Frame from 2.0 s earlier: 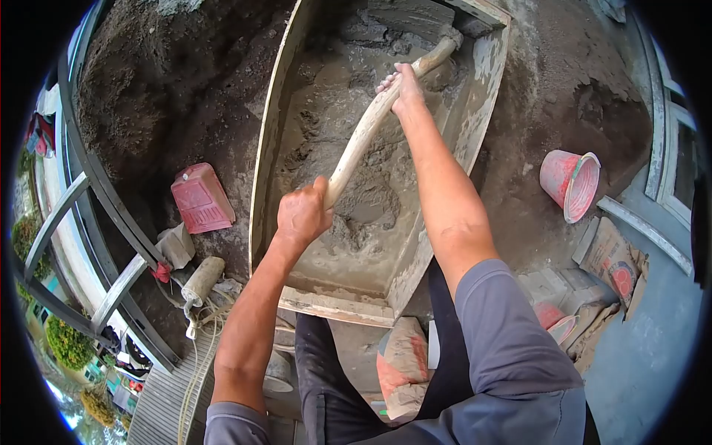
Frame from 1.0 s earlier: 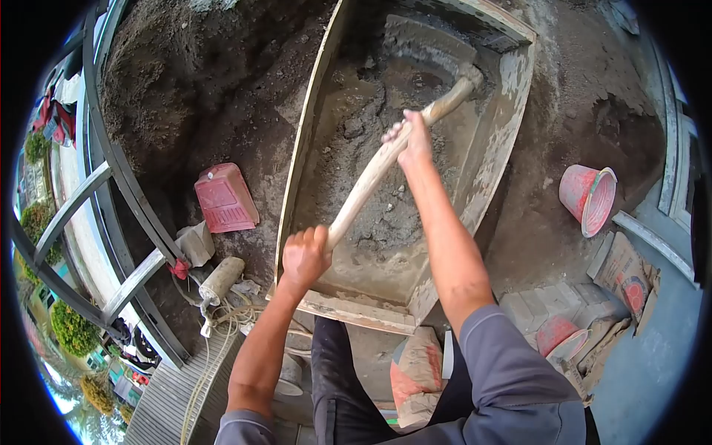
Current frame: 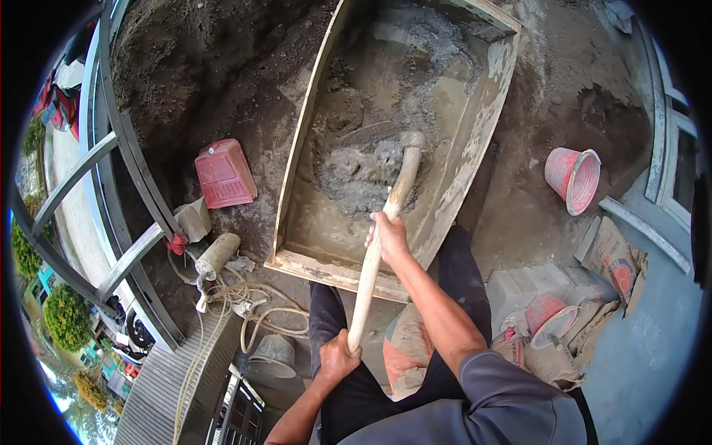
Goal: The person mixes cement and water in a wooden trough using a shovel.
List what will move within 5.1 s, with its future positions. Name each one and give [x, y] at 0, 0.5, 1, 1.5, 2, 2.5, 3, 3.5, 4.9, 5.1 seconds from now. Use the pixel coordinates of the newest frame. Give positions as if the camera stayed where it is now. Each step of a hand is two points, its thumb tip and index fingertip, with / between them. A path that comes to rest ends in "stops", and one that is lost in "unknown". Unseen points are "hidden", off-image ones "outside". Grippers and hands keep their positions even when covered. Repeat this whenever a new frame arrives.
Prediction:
wooden-handled mixing hoe: [390, 211] [470, 89] [462, 128] [393, 224] [373, 241] [443, 114] [374, 222] [340, 281] [424, 227] [404, 259]
left hand: [357, 347]/[348, 342] [424, 211]/[423, 199] [443, 252]/[433, 240] [340, 349]/[333, 341] [336, 370]/[328, 361] [438, 243]/[422, 224] [371, 368]/[357, 352] [277, 354]/[275, 345] [431, 331]/[412, 330] [381, 384]/[365, 374]
right hand: [373, 215]/[375, 218] [461, 78]/[467, 82] [452, 104]/[455, 112] [382, 213]/[383, 218] [362, 231]/[364, 235] [428, 68]/[428, 72] [364, 197]/[367, 200] [309, 295]/[310, 296] [407, 201]/[410, 206] [396, 231]/[399, 235]

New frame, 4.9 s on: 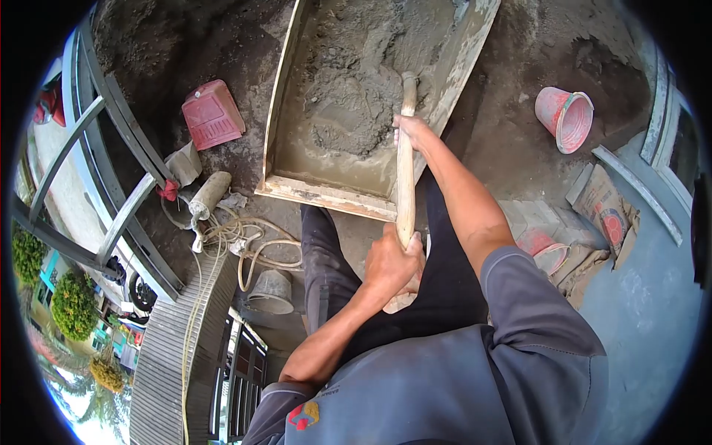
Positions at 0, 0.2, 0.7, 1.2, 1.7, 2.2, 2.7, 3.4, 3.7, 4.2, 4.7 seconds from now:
wooden-handled mixing hoe: [406, 139] [386, 167] [344, 214] [375, 116] outside [318, 136] [313, 208] [413, 93] [442, 23] [381, 132] [333, 213]
left hand: [414, 236]/[397, 236] [367, 290]/[352, 281] [276, 295]/[273, 282] [342, 278]/[331, 268] [345, 67]/[331, 73] [330, 255]/[316, 245] [277, 294]/[270, 285] [383, 254]/[370, 243] [451, 110]/[432, 107] [390, 242]/[371, 238] [275, 295]/[269, 283]
right hand: [391, 120]/[394, 124] [380, 145]/[383, 149] [308, 229]/[311, 227] [356, 118]/[362, 123] outside [313, 118]/[316, 122] [283, 225]/[286, 221] [395, 90]/[400, 94] outside [367, 114]/[369, 118] [305, 227]/[308, 224]

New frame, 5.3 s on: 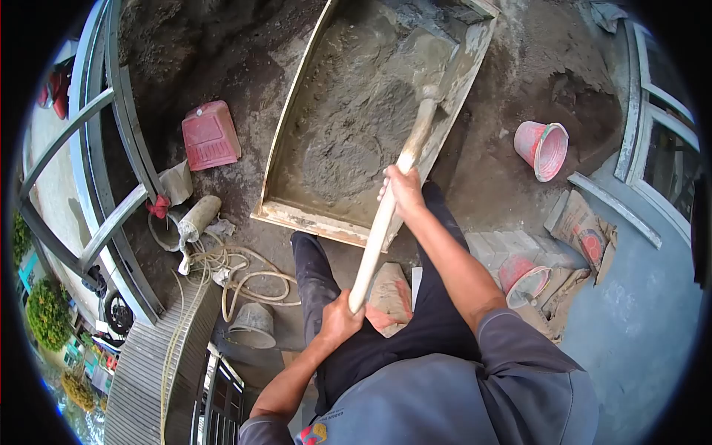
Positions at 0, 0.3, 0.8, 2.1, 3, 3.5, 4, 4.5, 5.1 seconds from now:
wooden-handled mixing hoe: [405, 167] [458, 74] [420, 145] [412, 79] [317, 233] [311, 224] [387, 56] [330, 148] [301, 242]
left hand: [365, 302]/[354, 297] [463, 156]/[445, 159] [439, 236]/[419, 240] [404, 189]/[382, 185] [261, 333]/[252, 324] [280, 323]/[273, 318] [377, 165]/[360, 157] [352, 236]/[334, 235] [263, 353]/[255, 345]
right hand: [387, 168]/[389, 173] [445, 49]/[444, 55] [405, 126]/[406, 135] [406, 48]/[411, 56] [302, 230]/[304, 232] [304, 214]/[306, 220] [383, 29]/[382, 35] [318, 136]/[320, 138] [290, 239]/[292, 240]

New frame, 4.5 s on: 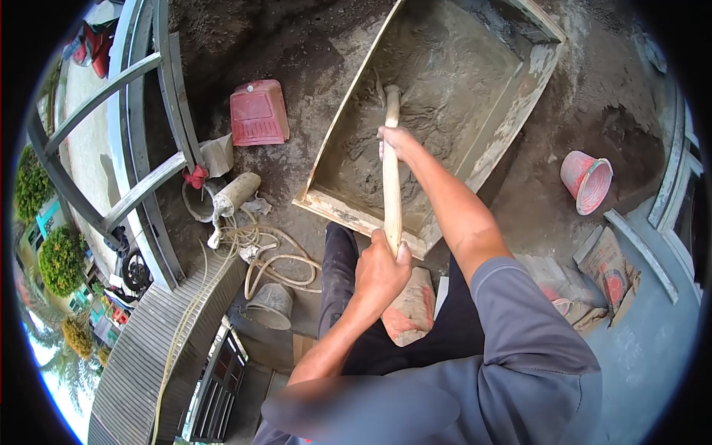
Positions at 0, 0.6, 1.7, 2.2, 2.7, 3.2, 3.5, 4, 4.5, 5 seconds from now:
wooden-handled mixing hoe: [390, 150] [346, 240] [510, 117] [468, 177] [414, 227] [376, 268] [359, 256] [418, 208] [475, 103] [413, 200]
left hand: [404, 247]/[385, 242] [285, 342]/[278, 333] [491, 222]/[478, 206] [460, 280]/[449, 269] [403, 314]/[391, 306] [316, 361]/[312, 348] [290, 317]/[287, 308] [371, 310]/[367, 302] [474, 194]/[458, 182] [416, 297]/[404, 288]
right hand: [376, 134]/[378, 136] [335, 235]/[336, 236] [502, 81]/[499, 86] [457, 155]/[455, 161] [408, 207]/[410, 212] [378, 247]/[379, 250] [335, 260]/[335, 260] [413, 189]/[412, 195] [462, 68]/[462, 73] [403, 180]/[404, 186]

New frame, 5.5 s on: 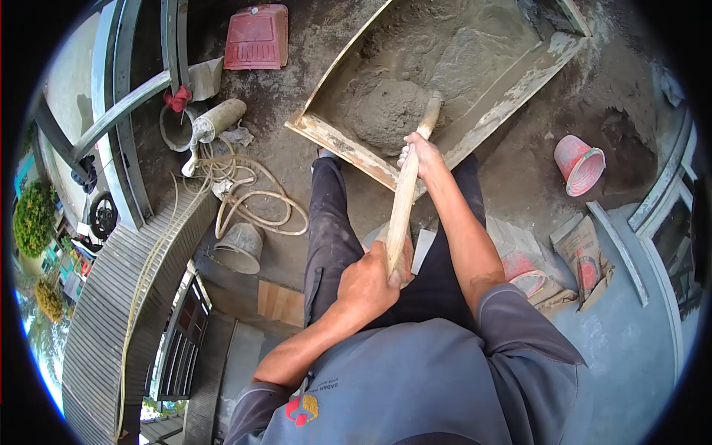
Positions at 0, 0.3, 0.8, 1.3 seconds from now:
wooden-handled mixing hoe: [413, 161] [364, 179] [426, 120] [438, 32]
left hand: [393, 273]/[378, 261] [273, 278]/[269, 267] [339, 227]/[336, 215] [416, 114]/[400, 104]
right hand: [405, 138]/[406, 143] [350, 173]/[351, 175] [417, 105]/[417, 110] [431, 6]/[434, 11]

